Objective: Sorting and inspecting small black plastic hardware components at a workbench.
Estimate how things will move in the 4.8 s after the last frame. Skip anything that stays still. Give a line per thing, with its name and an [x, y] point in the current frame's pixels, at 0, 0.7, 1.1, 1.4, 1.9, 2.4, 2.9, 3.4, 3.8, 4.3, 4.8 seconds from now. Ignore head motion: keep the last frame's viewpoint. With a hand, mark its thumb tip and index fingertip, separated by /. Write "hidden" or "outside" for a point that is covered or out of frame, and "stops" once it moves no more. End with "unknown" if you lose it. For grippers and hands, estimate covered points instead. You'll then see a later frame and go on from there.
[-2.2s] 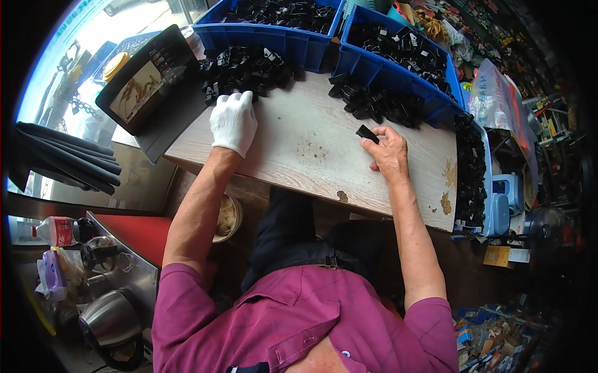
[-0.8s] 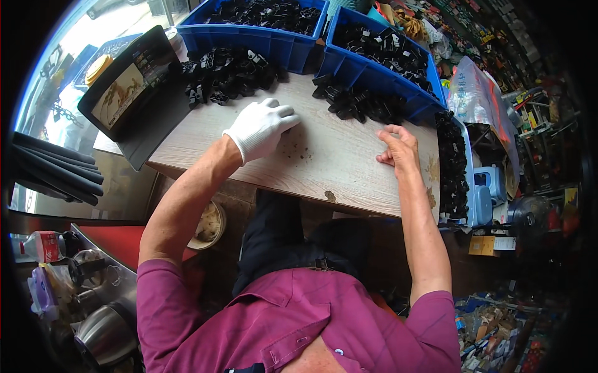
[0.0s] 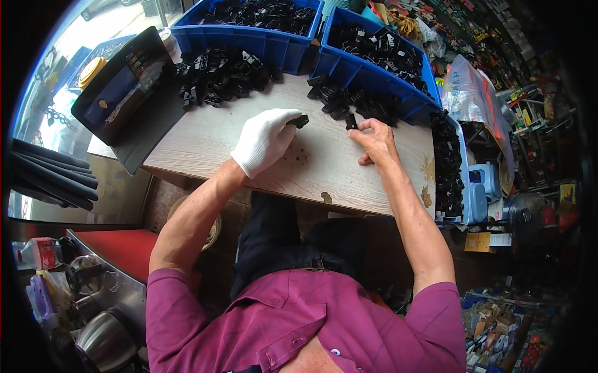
black plastic insert: [299, 121] [339, 146] [339, 146] hidden hidden hidden hidden hidden hidden hidden hidden
black plastic shell: [351, 122] [346, 147] [344, 147] [347, 149] [355, 136] hidden hidden hidden hidden hidden hidden
black plastic insert: hidden hidden hidden hidden hidden hidden hidden [267, 116] [301, 120] [341, 150] hidden
black plastic shell: hidden hidden hidden hidden hidden hidden [381, 118] [384, 120] [343, 140] [347, 151] [346, 152]
black plastic insert: hidden hidden hidden hidden hidden [259, 103] [269, 104] [281, 99] stops
left hand: [292, 125]/[301, 114] [329, 142]/[341, 137] [330, 142]/[344, 138] [327, 154]/[338, 147] [224, 113]/[231, 93] [243, 120]/[254, 106] [253, 119]/[266, 108] [260, 117]/[266, 109] [291, 125]/[300, 113] [332, 146]/[345, 143] [330, 156]/[340, 147]
right hand: [349, 133]/[356, 132] [339, 151]/[344, 148] [339, 153]/[343, 148] [342, 155]/[345, 149] [356, 143]/[361, 146] [414, 131]/[416, 134] [366, 116]/[379, 111] [370, 115]/[378, 116] [349, 148]/[352, 147] [344, 157]/[345, 151] [346, 158]/[344, 148]

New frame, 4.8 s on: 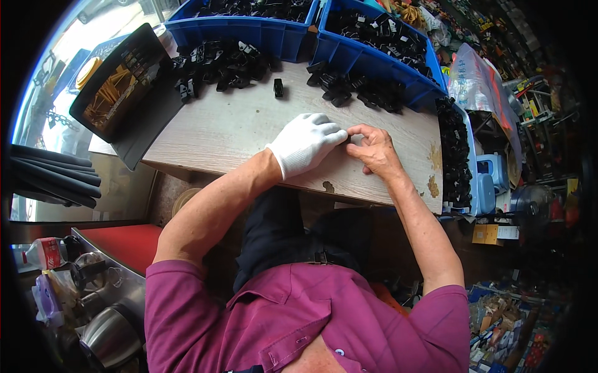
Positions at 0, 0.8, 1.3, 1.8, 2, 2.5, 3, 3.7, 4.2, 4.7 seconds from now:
black plastic shell: [349, 140] [427, 120] hidden hidden hidden hidden hidden hidden hidden hidden
black plastic insert: [278, 88] [294, 102] [304, 112] [304, 107] [327, 112] [349, 134] [347, 136] hidden hidden hidden
black plastic shell: hidden hidden hidden [369, 107] [346, 128] [355, 134] [352, 136] [342, 131] [348, 126] [430, 126]
left hand: [333, 145]/[343, 135] [281, 107]/[288, 98] [295, 118]/[299, 111] [298, 112]/[302, 106] [317, 117]/[325, 107] [340, 131]/[353, 125] [339, 134]/[350, 129] [276, 96]/[282, 84] [245, 85]/[246, 79] [245, 98]/[251, 87]
right hand: [349, 147]/[347, 137] [426, 129]/[425, 132] [374, 111]/[384, 106] [368, 115]/[375, 113] [351, 137]/[356, 129] [351, 142]/[350, 135] [350, 144]/[350, 136] [347, 141]/[352, 135] [351, 136]/[358, 133] [434, 123]/[436, 127]

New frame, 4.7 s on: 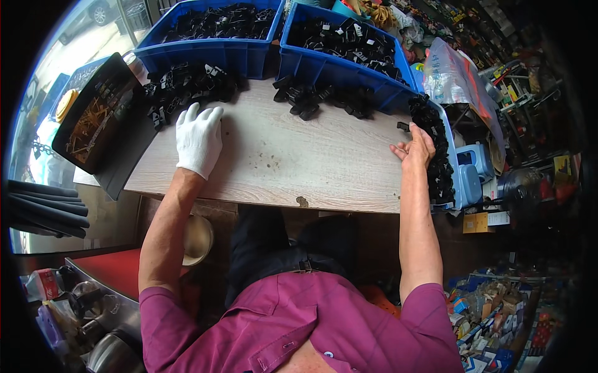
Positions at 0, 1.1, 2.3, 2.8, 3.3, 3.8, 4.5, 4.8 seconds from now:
black plastic insert: hidden [250, 127] [240, 118] [294, 121] [307, 133] [315, 143] hidden hidden
black plastic shell: hidden [363, 116] [359, 121] [318, 123] [317, 135] [321, 143] [325, 134] [402, 132]
left hand: [215, 120]/[220, 109] [242, 126]/[247, 117] [234, 123]/[236, 113] [290, 127]/[291, 115] [300, 136]/[308, 122] [305, 144]/[318, 135] [226, 108]/[237, 93] [241, 128]/[256, 114]
right hand: [407, 124]/[410, 127] [363, 118]/[367, 117] [358, 125]/[365, 127] [318, 133]/[321, 131] [307, 146]/[308, 138] [311, 151]/[309, 141] [324, 139]/[331, 136] [400, 125]/[404, 127]

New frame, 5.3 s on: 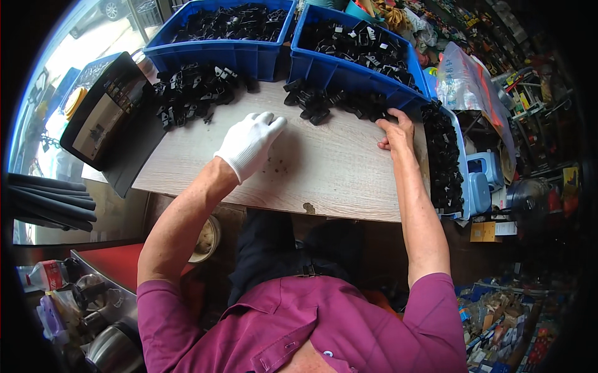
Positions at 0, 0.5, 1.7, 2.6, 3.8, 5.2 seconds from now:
black plastic insert: hidden [284, 130] hidden [290, 150] [347, 156] hidden
black plastic shell: [391, 117] [378, 120] [367, 137] [354, 143] [351, 155] [351, 157]
left hand: [261, 137]/[277, 123] [277, 133]/[285, 119] [264, 149]/[278, 132] [276, 152]/[284, 141] [334, 155]/[347, 148] [333, 172]/[346, 161]
right hand: [379, 119]/[387, 111] [371, 123]/[379, 121] [364, 144]/[369, 142] [352, 149]/[358, 147] [343, 162]/[340, 151] [343, 165]/[344, 154]

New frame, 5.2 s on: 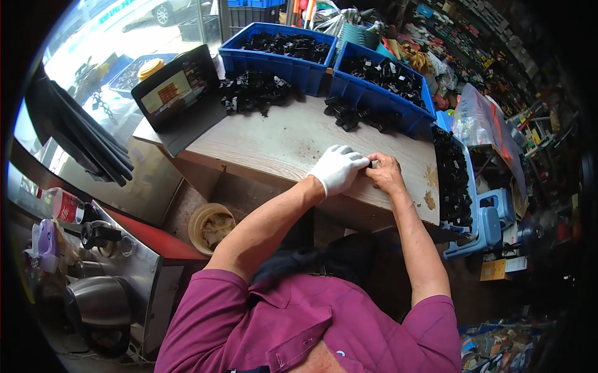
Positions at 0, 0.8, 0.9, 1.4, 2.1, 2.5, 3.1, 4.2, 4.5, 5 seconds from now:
black plastic insert: hidden hidden hidden hidden [273, 125] [273, 125] [273, 125] [303, 140] [309, 138] [312, 138]
left hand: [356, 169]/[366, 161] [355, 168]/[358, 162] [332, 157]/[338, 146] [272, 128]/[269, 124] [266, 184]/[270, 174] [208, 197]/[206, 193] [235, 163]/[234, 152] [299, 139]/[305, 131] [303, 141]/[304, 140] [304, 140]/[308, 135]
right hand: [364, 170]/[365, 162] [450, 172]/[450, 176] [438, 169]/[437, 172] [412, 165]/[413, 169] [413, 167]/[414, 170] [418, 167]/[419, 169] [416, 168]/[418, 170] [397, 149]/[399, 151] [386, 129]/[392, 128] [385, 126]/[385, 129]

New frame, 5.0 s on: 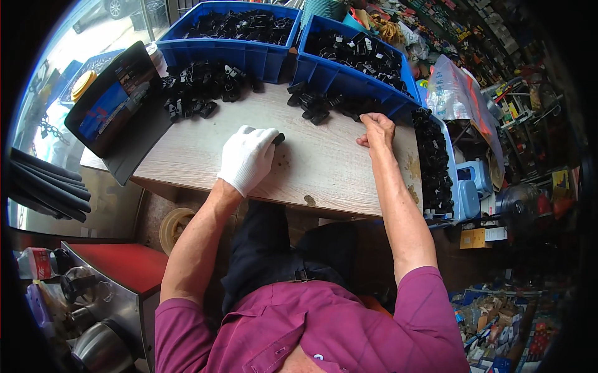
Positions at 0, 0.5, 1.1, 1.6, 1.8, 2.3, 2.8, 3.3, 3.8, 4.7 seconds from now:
black plastic insert: [278, 139] [279, 138] [278, 137] [277, 137] [277, 137] [293, 138] [332, 156] hidden hidden hidden
black plastic shell: hidden hidden hidden [348, 143] [347, 144] [338, 145] [338, 154] [337, 157] [330, 149] hidden
left hand: [269, 142]/[273, 136] [271, 140]/[274, 137] [270, 141]/[274, 135] [269, 141]/[274, 134] [269, 141]/[273, 134] [283, 142]/[290, 132] [321, 156]/[333, 149] [318, 164]/[331, 150] [217, 111]/[218, 103] [251, 128]/[251, 116]
right hand: [362, 112]/[362, 116] [356, 107]/[358, 111] [357, 109]/[357, 111] [350, 133]/[353, 132] [347, 139]/[355, 140] [336, 154]/[342, 149] [328, 160]/[328, 152] [332, 163]/[329, 155] [327, 156]/[333, 151] [383, 115]/[385, 121]

